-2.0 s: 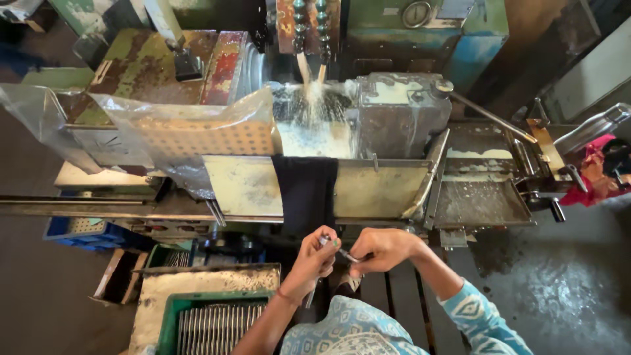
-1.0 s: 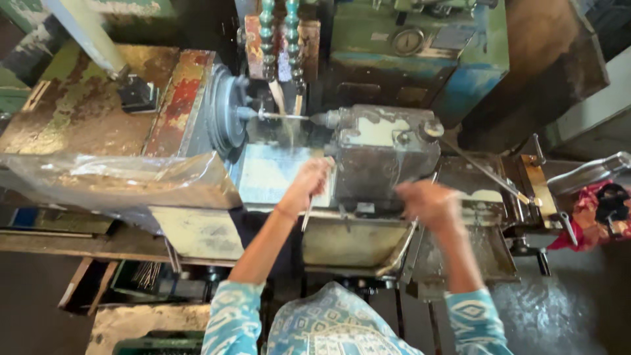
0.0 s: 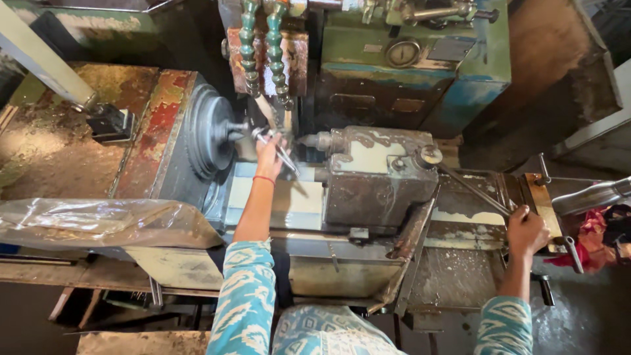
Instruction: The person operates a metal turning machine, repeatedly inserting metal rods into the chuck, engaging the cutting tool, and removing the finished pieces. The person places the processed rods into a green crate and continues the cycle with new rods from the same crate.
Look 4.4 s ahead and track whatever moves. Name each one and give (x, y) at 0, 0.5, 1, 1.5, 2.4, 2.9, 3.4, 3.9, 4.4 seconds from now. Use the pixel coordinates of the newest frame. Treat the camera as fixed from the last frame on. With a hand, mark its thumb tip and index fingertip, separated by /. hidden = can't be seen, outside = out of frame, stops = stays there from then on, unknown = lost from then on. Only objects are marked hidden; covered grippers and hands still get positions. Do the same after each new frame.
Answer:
tailstock lever: (475, 190) (477, 189) (476, 194) (482, 207) stops
steel rod: (284, 158) (275, 144) (275, 140) (278, 137) (278, 137) hidden hidden hidden hidden
steel rod: (280, 149) (269, 147) (271, 145) (270, 142) hidden hidden hidden hidden outside
metal drive dog clamp: (259, 134) (251, 138) (249, 137) (247, 139) (244, 145) hidden hidden hidden hidden
metal drive dog clamp: (267, 136) (241, 144) (242, 145) (235, 136) outside outside outside outside outside
left hand: (280, 135)/(271, 133) (268, 137)/(252, 135) (268, 136)/(251, 132) (255, 119)/(250, 125) outside outside outside outside outside
right hand: (525, 201)/(522, 212) (527, 203)/(524, 214) (519, 213)/(519, 225) (519, 286)/(511, 290) (304, 323)/(296, 318) outside outside outside outside

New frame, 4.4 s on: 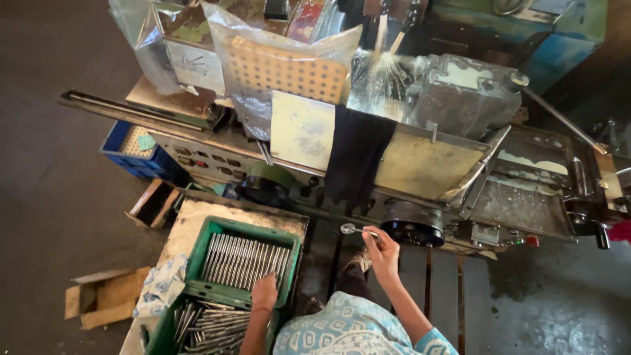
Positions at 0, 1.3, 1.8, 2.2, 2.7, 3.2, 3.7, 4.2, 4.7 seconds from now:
steel rod: hidden hidden hidden (330, 251) (318, 260) (316, 281) (321, 293) (330, 302) (328, 293)
metal drive dog clamp: (348, 229) (359, 240) (338, 225) (331, 222) (322, 217) (333, 233) (334, 243) (336, 254) (341, 244)
small hex key: (369, 234) (379, 246) (358, 228) (352, 227) (345, 220) (357, 244) (358, 254) (364, 261) (364, 256)
left hand: (275, 273)/(275, 274) (232, 316)/(230, 321) (300, 240)/(302, 229) (339, 228)/(332, 218) (336, 216)/(331, 219) (351, 234)/(344, 236) (350, 241)/(342, 243) (356, 253)/(347, 254) (359, 244)/(350, 248)
right hand: (365, 235)/(364, 230) (374, 247)/(373, 241) (356, 230)/(354, 224) (358, 228)/(351, 226) (357, 216)/(354, 229) (354, 251)/(366, 239) (355, 260)/(367, 245) (361, 269)/(371, 253) (361, 262)/(379, 260)

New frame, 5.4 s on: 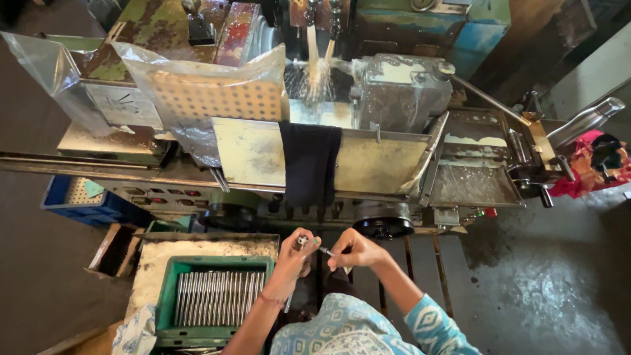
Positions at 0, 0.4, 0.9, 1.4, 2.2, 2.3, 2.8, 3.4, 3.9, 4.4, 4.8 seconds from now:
steel rod: hidden hidden hidden hidden hidden hidden (318, 74) (326, 92) (322, 81) (311, 85) (310, 82)
steel rod: (290, 294) (291, 271) (319, 165) (335, 99) (328, 101) (329, 101) (327, 101) (331, 98) (331, 75) (318, 78) (318, 74)
metal drive dog clamp: (302, 241) (301, 223) (317, 173) hidden hidden hidden hidden (316, 70) (309, 65) (296, 72) (295, 71)
small hex key: (326, 251) (320, 231) hidden hidden hidden hidden hidden hidden hidden hidden hidden
left hand: (317, 239)/(311, 245) (309, 226)/(308, 226) (325, 182)/(318, 177) (327, 69)/(324, 72) (317, 70)/(320, 73) (318, 70)/(320, 75) (317, 73)/(314, 72) (325, 73)/(322, 72) (322, 69)/(308, 68) (311, 75)/(296, 74) (309, 72)/(294, 73)
right hand: (330, 266)/(334, 269) (321, 241)/(331, 243) (413, 153)/(419, 156) (528, 109)/(531, 123) (529, 110)/(526, 128) (530, 110)/(526, 127) (528, 114)/(524, 131) (530, 112)/(525, 130) (530, 112)/(526, 127) (531, 113)/(526, 125) (522, 122)/(521, 139)

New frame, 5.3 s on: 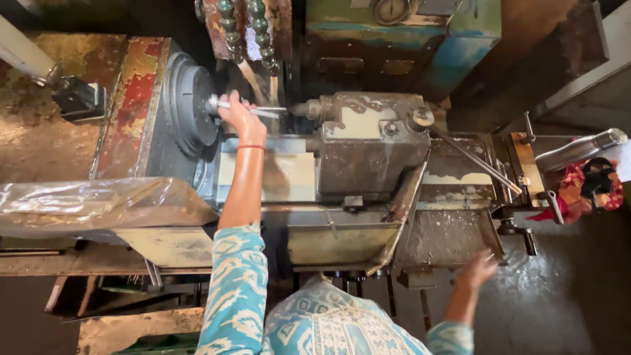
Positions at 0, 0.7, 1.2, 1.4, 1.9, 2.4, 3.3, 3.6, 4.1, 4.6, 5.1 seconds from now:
steel rod: (248, 110) hidden hidden hidden hidden outside hidden hidden hidden hidden hidden
metal drive dog clamp: (214, 103) (169, 294) outside outside outside outside (275, 347) outside outside outside outside
metal drive dog clamp: (225, 113) (209, 125) hidden hidden hidden hidden hidden hidden hidden hidden hidden
small hex key: hidden (403, 305) (182, 352) outside outside outside (303, 343) (305, 353) outside outside outside
left hand: (235, 92)/(230, 96) (186, 284)/(190, 288) (163, 352)/outside outside outside outside outside outside outside outside/(240, 340) outside
right hand: (494, 237)/(496, 240) (414, 270)/(408, 275) (191, 351)/outside outside outside outside (302, 347)/(300, 338) outside/(301, 347) outside/(301, 346) outside outside

